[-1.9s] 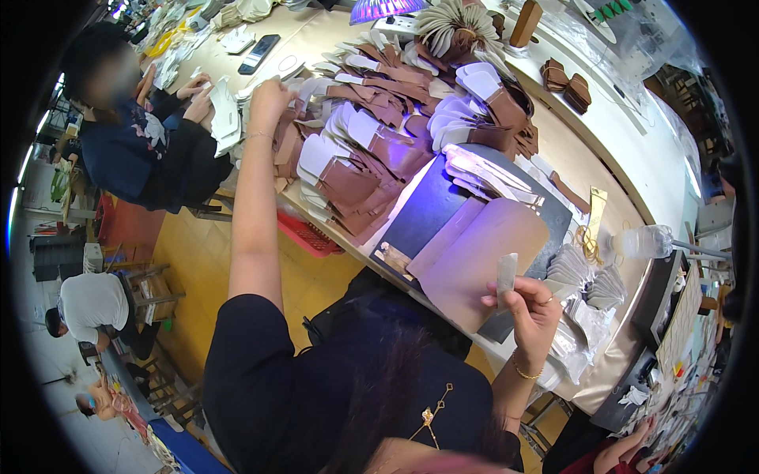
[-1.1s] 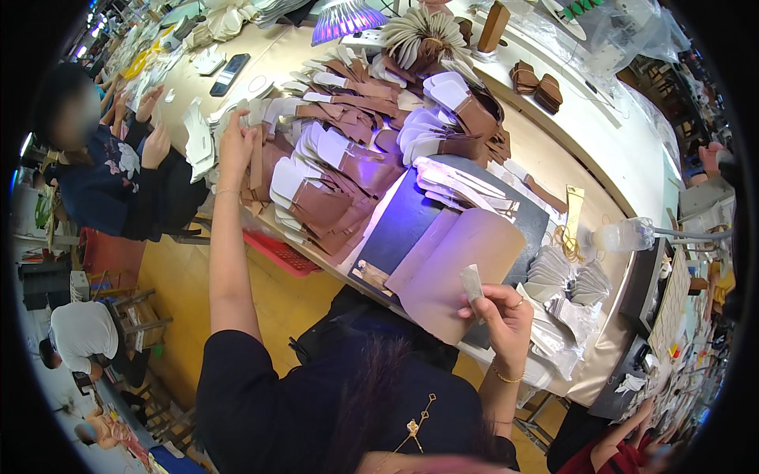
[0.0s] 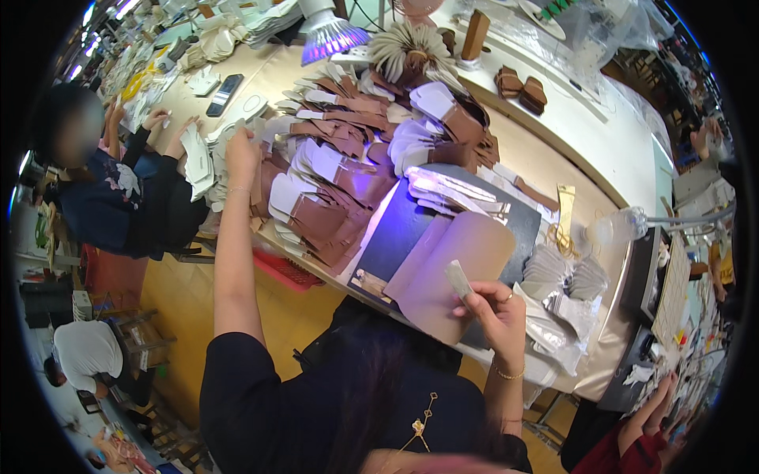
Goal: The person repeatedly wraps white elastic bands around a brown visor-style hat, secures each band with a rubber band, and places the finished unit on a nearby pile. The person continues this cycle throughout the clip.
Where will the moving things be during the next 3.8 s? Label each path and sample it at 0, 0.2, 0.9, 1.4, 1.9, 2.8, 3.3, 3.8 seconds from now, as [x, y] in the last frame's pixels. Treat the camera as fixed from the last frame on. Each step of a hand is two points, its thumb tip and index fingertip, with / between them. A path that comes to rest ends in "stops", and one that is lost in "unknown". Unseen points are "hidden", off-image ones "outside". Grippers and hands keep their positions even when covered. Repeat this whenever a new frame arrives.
white lining strip: [459, 281] [456, 280] [461, 283] [488, 209] [595, 261] [477, 269] [463, 240] [530, 285]
brown strap with white tip: hidden hidden [248, 144] [280, 186] [499, 302] [475, 295] [446, 275] [456, 294]
brown strap with white tip: hidden hidden hidden [349, 141] [370, 197] [387, 244] [383, 237] [383, 237]
left hand: [254, 142]/[249, 136] [255, 144]/[251, 142] [240, 154]/[246, 150] [308, 187]/[300, 173] [461, 335]/[448, 320] [364, 251]/[371, 218] [432, 276]/[432, 265] [432, 281]/[432, 279]
right hand: [471, 295]/[463, 286] [470, 296]/[462, 286] [473, 296]/[466, 287] [464, 273]/[463, 245] [583, 270]/[567, 262] [486, 308]/[489, 302] [459, 286]/[457, 269] [534, 303]/[540, 277]

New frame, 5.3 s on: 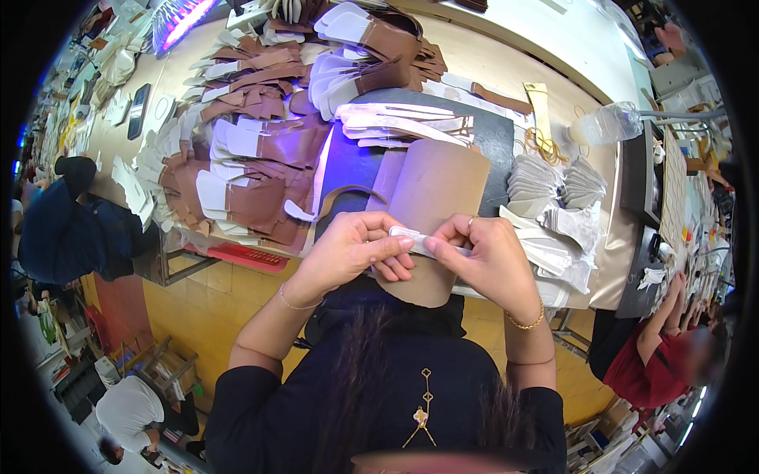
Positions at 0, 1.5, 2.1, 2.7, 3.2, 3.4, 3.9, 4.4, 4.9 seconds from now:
white lining strip: [415, 241] [420, 255] [409, 255] [407, 254] [409, 250] [394, 246] [409, 249] [442, 260] [400, 114]
brown strap with white tip: [415, 246] [424, 258] [420, 245] [417, 246] [416, 244] [403, 239] [418, 242] [451, 253] [405, 111]
left hand: [405, 239]/[406, 241] [389, 236]/[388, 242] [382, 234]/[380, 240] [366, 230]/[366, 235] [370, 230]/[370, 235] [366, 232]/[364, 235] [372, 229]/[367, 232] [398, 238]/[394, 237] [352, 103]/[346, 109]
right hand: [431, 242]/[442, 244] [459, 264]/[467, 261] [451, 258]/[463, 257] [456, 245]/[457, 244] [468, 247]/[473, 234] [425, 287]/[442, 233] [421, 312]/[465, 242] [502, 247]/[516, 225] [510, 231]/[515, 223]

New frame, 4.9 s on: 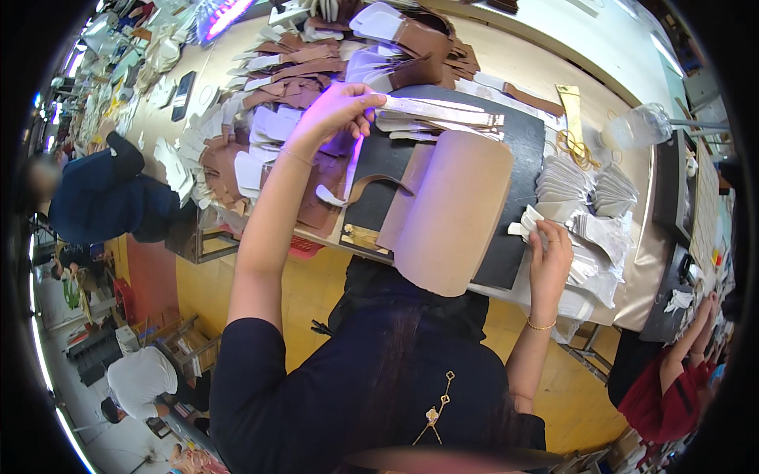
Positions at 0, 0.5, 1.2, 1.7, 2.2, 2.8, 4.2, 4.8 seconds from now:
white lining strip: [534, 222] [561, 226] [571, 224] [631, 256] [447, 247] [439, 238] stops
brown strap with white tip: hidden hidden [292, 72] [494, 272] [442, 232] [438, 243] [447, 229] [438, 233]
left hand: [385, 97]/[380, 103] [318, 165]/[311, 166] [269, 69]/[258, 77] [441, 238]/[442, 228] [414, 204]/[425, 229] [422, 225]/[427, 234] [393, 219]/[393, 222] [391, 217]/[394, 220]
right hand: [538, 233]/[543, 225] [552, 231]/[561, 235] [564, 237]/[578, 217] [625, 264]/[626, 254] [465, 245]/[476, 247] [455, 233]/[467, 240] [486, 242]/[493, 248] [478, 242]/[474, 247]

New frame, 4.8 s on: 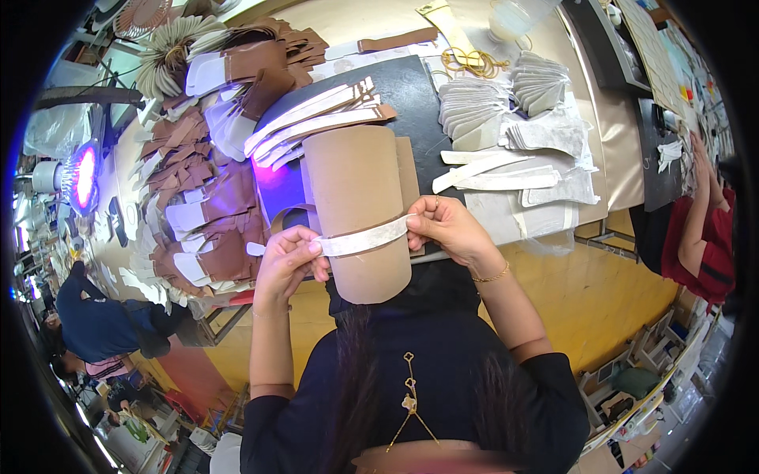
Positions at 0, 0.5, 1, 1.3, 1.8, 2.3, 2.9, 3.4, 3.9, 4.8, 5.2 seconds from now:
brown strap with white tip: [283, 213] [283, 213] [283, 213] [283, 213] [283, 213] [283, 213] [288, 220] [310, 275] [367, 243] [347, 245] [360, 246]
white lining strip: [364, 239] [360, 234] [388, 219] [338, 240] [353, 238] [310, 114] [307, 108] stops
brown strap with white tip: [364, 231] [362, 225] [388, 213] [337, 236] [350, 230] [297, 115] hidden hidden hidden hidden hidden
white lining strip: hidden hidden hidden hidden hidden [460, 163] [564, 133] [622, 158] [392, 219] [332, 248] [345, 249]
left hand: [314, 242]/[319, 241] [311, 240]/[317, 241] [297, 242]/[300, 242] [315, 240]/[318, 241] [296, 256]/[299, 252] [253, 140]/[257, 140] [263, 238]/[255, 232] [235, 288]/[221, 267] [320, 240]/[329, 239] [308, 235]/[336, 237] [320, 237]/[332, 240]
right hand: [407, 218]/[410, 222] [406, 218]/[406, 219] [329, 315]/[304, 263] [365, 303]/[352, 233] [453, 205]/[454, 177] [469, 171]/[461, 157] [557, 129]/[580, 114] [618, 162]/[618, 134] [429, 223]/[428, 217] [356, 245]/[371, 245] [375, 252]/[387, 249]

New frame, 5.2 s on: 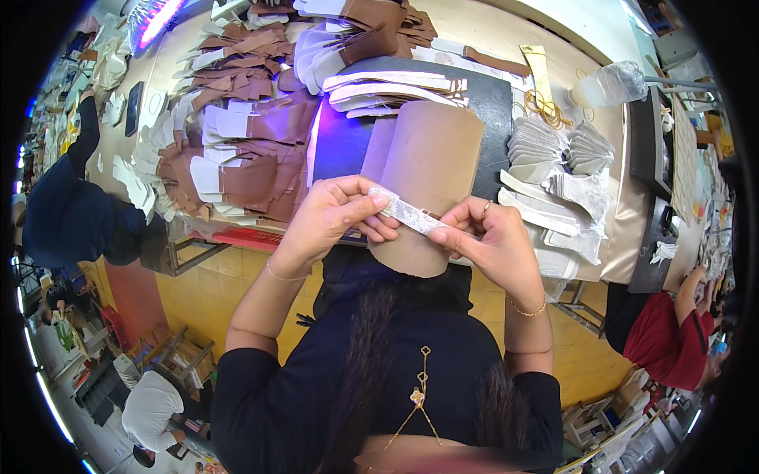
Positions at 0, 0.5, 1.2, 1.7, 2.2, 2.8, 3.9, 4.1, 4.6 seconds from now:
brown strap with white tip: [413, 219] [412, 225] [407, 221] [403, 223] [453, 222] [408, 221] hidden hidden hidden
white lining strip: [410, 214] [409, 217] [404, 229] [395, 230] [442, 224] [401, 228] [396, 80] stops
white lining strip: hidden hidden hidden hidden hidden hidden [520, 189] [519, 184] [541, 166]
left hand: [383, 194]/[390, 203] [383, 198]/[386, 204] [361, 200]/[364, 207] [361, 200]/[364, 206] [348, 222]/[355, 219] [360, 216]/[361, 222] [306, 89]/[303, 82] [173, 118]/[171, 119] [169, 140]/[159, 143]
right hand: [434, 229]/[440, 231] [435, 229]/[457, 237] [454, 230]/[457, 242] [443, 228]/[444, 234] [364, 291]/[369, 228] [438, 271]/[465, 211] [519, 211]/[520, 208] [533, 193]/[531, 185] [538, 179]/[544, 159]

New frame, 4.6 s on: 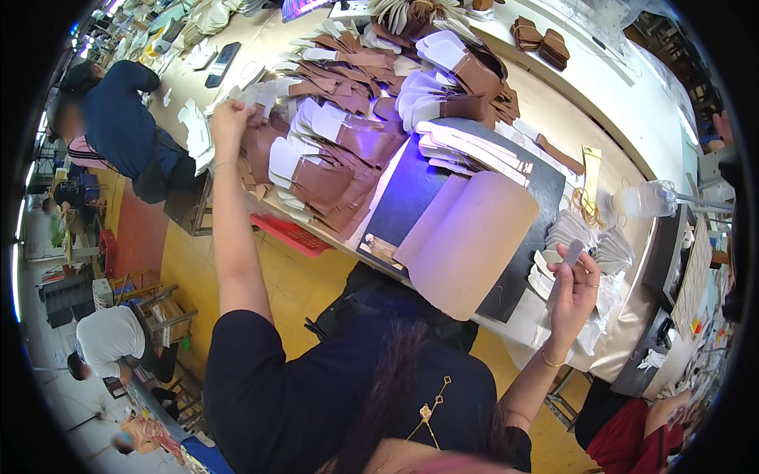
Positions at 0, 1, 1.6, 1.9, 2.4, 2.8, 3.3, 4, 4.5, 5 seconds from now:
white lining strip: [572, 255] [601, 291] [455, 266] [452, 263] [457, 267] [457, 269] [456, 272] [446, 275] [427, 247] [456, 269]
brown strap with white tip: [251, 109] [496, 291] [449, 271] [449, 268] [456, 271] [460, 265] [463, 268] [453, 269] [457, 267] [462, 263]
left hand: [251, 109]/[240, 108] [463, 267]/[462, 257] [432, 214]/[442, 252] [436, 222]/[441, 255] [442, 250]/[440, 258] [441, 246]/[436, 258] [433, 242]/[428, 250] [422, 239]/[418, 247] [416, 240]/[413, 247] [425, 240]/[418, 246]
right hand: [566, 265]/[575, 249] [600, 295]/[601, 288] [472, 269]/[476, 278] [468, 266]/[475, 277] [477, 279]/[485, 280] [478, 280]/[486, 282] [484, 287]/[495, 285] [482, 281]/[488, 281] [428, 316]/[461, 256] [457, 329]/[501, 275]

